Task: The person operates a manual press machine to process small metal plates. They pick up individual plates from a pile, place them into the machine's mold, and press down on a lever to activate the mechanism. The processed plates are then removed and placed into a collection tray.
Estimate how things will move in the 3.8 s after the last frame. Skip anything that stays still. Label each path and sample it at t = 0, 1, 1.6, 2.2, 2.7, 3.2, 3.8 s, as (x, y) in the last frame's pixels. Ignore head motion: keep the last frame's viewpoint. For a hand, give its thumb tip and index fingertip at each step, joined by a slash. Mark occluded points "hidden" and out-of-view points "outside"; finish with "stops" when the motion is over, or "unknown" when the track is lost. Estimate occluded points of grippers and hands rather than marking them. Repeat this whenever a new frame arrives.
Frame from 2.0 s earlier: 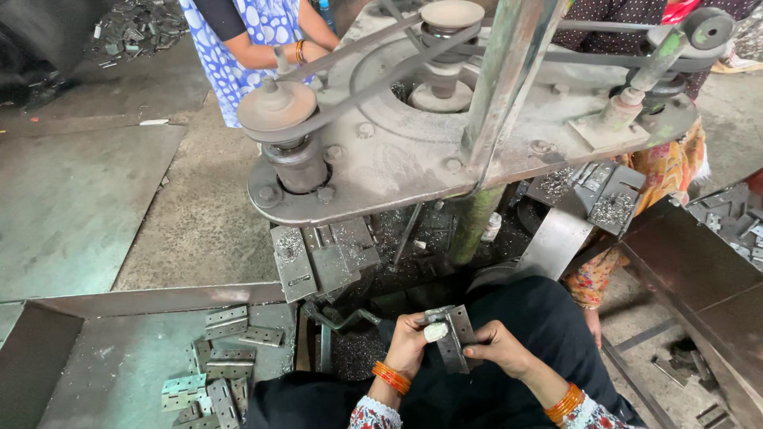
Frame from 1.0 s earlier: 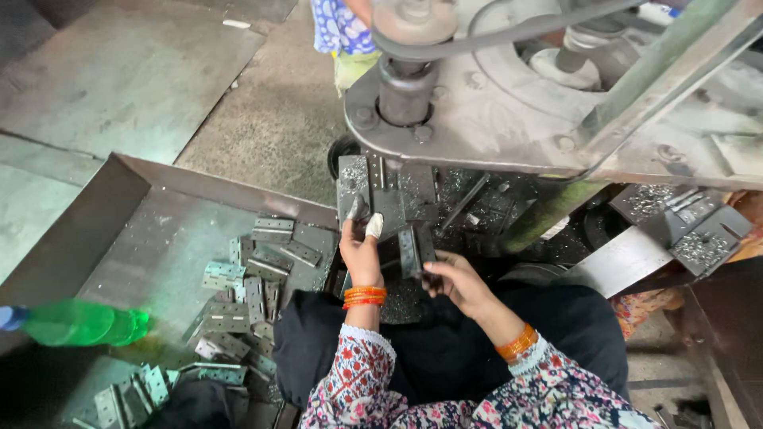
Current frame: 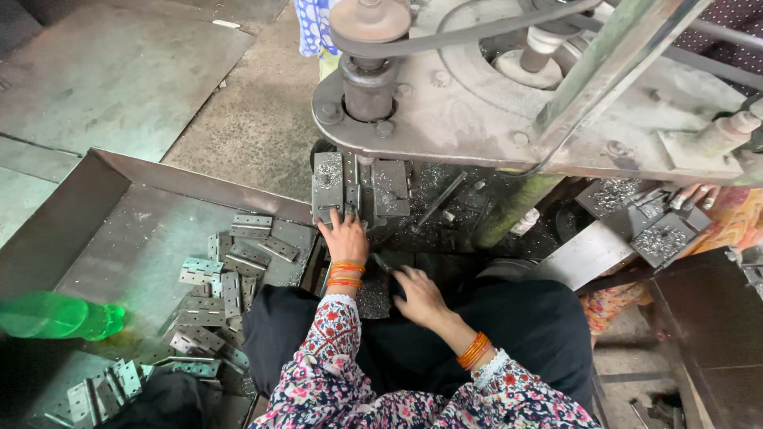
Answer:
machine lever with black handle: (395, 281) (396, 285) (393, 279) (398, 297) (391, 277) (400, 299) (389, 289)
right hand: (395, 293)/(394, 263) (398, 304)/(402, 267) (393, 293)/(400, 259) (401, 322)/(405, 281) (390, 294)/(398, 259) (400, 319)/(403, 280) (394, 299)/(398, 260)

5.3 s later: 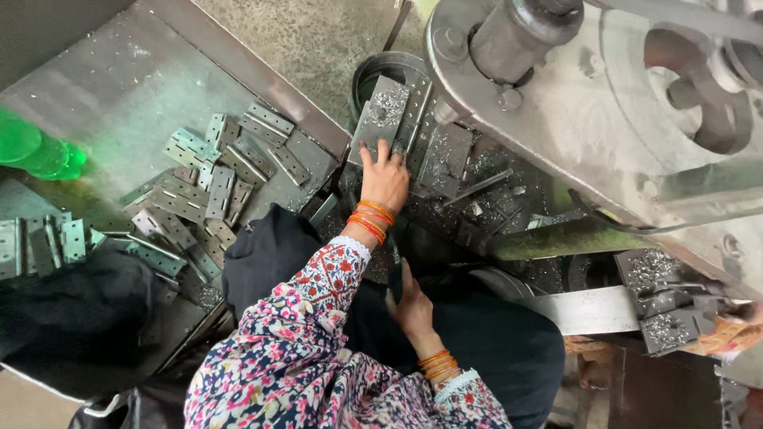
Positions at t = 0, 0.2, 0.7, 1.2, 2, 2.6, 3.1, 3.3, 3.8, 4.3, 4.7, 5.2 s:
steel hinge plate with holes: (416, 124) (416, 118) (415, 133) (417, 131) (418, 122) (406, 147) (417, 176) (420, 205) stops
machine lever with black handle: (395, 279) (395, 275) (393, 288) (401, 297) (384, 282) (393, 274) (418, 297) (420, 303) (425, 318) (417, 345) (423, 316) (421, 322)
left hand: (406, 172)/(398, 168) (402, 171)/(398, 161) (405, 166)/(403, 157) (404, 160)/(404, 148) (407, 152)/(406, 136) (397, 176)/(397, 157) (407, 223)/(408, 197) (466, 299)/(489, 272) outside outside outside outside
right hand: (386, 290)/(406, 255) (389, 293)/(410, 251) (385, 296)/(405, 258) (389, 311)/(409, 266) (383, 296)/(402, 258) (394, 278)/(409, 242) (407, 278)/(417, 254) (409, 264)/(415, 250) (406, 288)/(413, 256) (399, 312)/(406, 279) (400, 291)/(410, 255) (403, 305)/(411, 270)

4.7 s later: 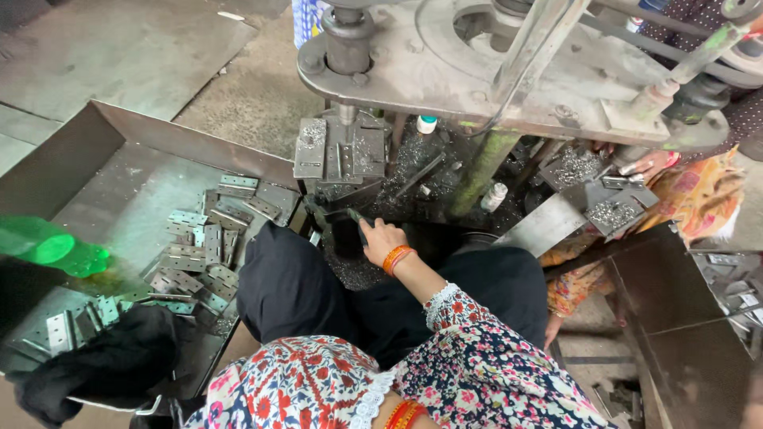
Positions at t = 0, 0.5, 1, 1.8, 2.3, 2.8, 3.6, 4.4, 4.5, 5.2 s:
steel hinge plate with holes: (340, 161) (340, 161) (340, 161) (342, 150) (337, 154) (333, 147) (362, 157) (340, 153) stops
machine lever with black handle: (359, 226) (363, 236) (358, 231) (354, 206) (352, 204) (352, 203) (361, 202) (361, 202) (361, 202) (346, 204)
left hand: outside/(675, 414) (551, 315)/(581, 265) (433, 243)/(459, 223) (348, 193)/(345, 178) (346, 193)/(344, 184) (338, 173)/(335, 158) (351, 172)/(348, 169) (338, 174)/(330, 159) (344, 180)/(338, 168) (343, 178)/(342, 176)
right hand: (366, 249)/(363, 219) (375, 261)/(371, 233) (371, 254)/(373, 232) (370, 246)/(372, 219) (368, 246)/(370, 218) (370, 246)/(372, 216) (381, 195)/(392, 171) (360, 193)/(353, 174) (361, 189)/(351, 171) (363, 243)/(368, 210)

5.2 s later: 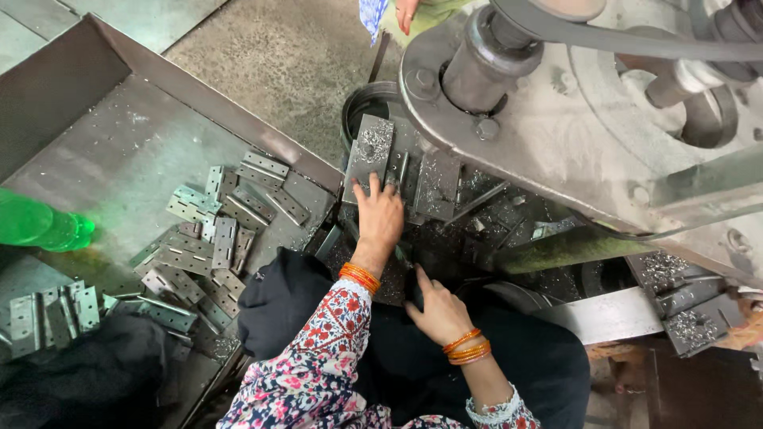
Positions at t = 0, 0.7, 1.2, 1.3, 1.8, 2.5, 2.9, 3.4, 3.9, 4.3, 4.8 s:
steel hinge plate with holes: (402, 174) (401, 172) (403, 178) (404, 172) (406, 167) (405, 153) (408, 150) (410, 159) (413, 168) stops
steel hinge plate with holes: (224, 242) (224, 242) (224, 242) (224, 242) (224, 242) (224, 242) (224, 242) (224, 242) (230, 254) (234, 261) (236, 256)
machine lever with black handle: (412, 286) (411, 292) (414, 311) (419, 305) (415, 313) (407, 304) (409, 299) (420, 307) (428, 304) (429, 307) (432, 300)
left hand: (395, 206)/(393, 199) (396, 206)/(393, 201) (395, 207)/(393, 196) (394, 207)/(392, 198) (394, 198)/(392, 188) (395, 194)/(393, 180) (399, 188)/(395, 176) (396, 191)/(392, 163) (249, 240)/(230, 223) (259, 279)/(238, 258) (252, 263)/(231, 238)
right hand: (408, 307)/(421, 262) (405, 309)/(422, 266) (402, 319)/(421, 282) (406, 321)/(423, 278) (403, 326)/(419, 285) (403, 322)/(416, 280) (409, 316)/(420, 275) (407, 319)/(421, 278) (412, 298)/(420, 269) stops

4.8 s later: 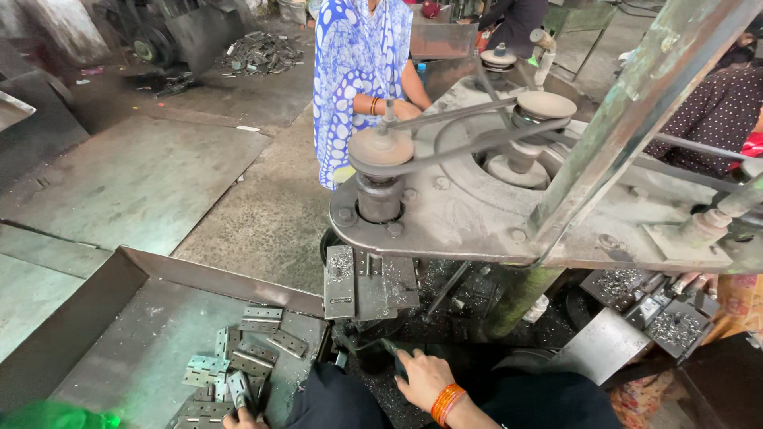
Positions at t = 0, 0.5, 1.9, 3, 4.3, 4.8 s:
steel hinge plate with holes: (241, 392) (242, 382) (368, 281) (368, 271) stops
left hand: (258, 396)/(235, 377) (262, 384)/(234, 383) (378, 325)/(382, 306) (372, 298)/(366, 288) (368, 295)/(365, 291) (365, 294)/(364, 283)
right hand: (398, 380)/(400, 351) (397, 380)/(400, 350) (399, 378)/(403, 354) (402, 382)/(404, 340) (407, 387)/(408, 343) (408, 394)/(411, 349)

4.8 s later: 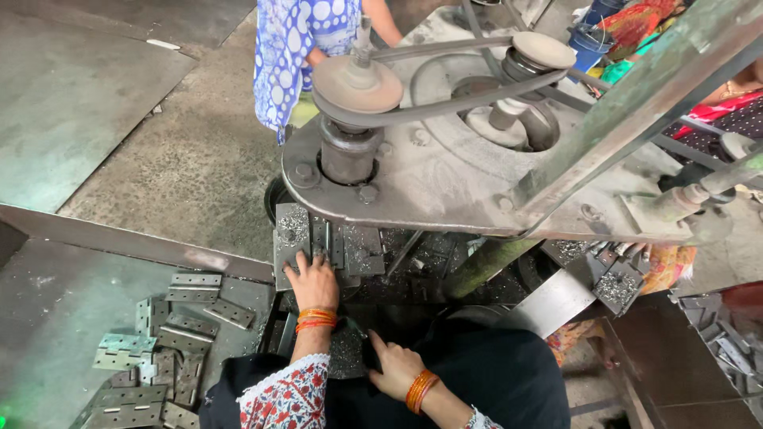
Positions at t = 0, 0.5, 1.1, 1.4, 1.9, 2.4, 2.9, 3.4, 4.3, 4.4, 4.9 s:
steel hinge plate with holes: (327, 242) (323, 238) (319, 236) (317, 240) (316, 237) (318, 233) (324, 229) (325, 227) (327, 258) (326, 263) (330, 267)
left hand: (326, 271)/(324, 258) (320, 260)/(318, 251) (323, 255)/(314, 248) (319, 254)/(312, 243) (313, 252)/(313, 234) (314, 253)/(314, 238) (321, 250)/(320, 228) (325, 247)/(321, 230) (327, 289)/(321, 290) (331, 291)/(324, 282) (326, 280)/(322, 265)

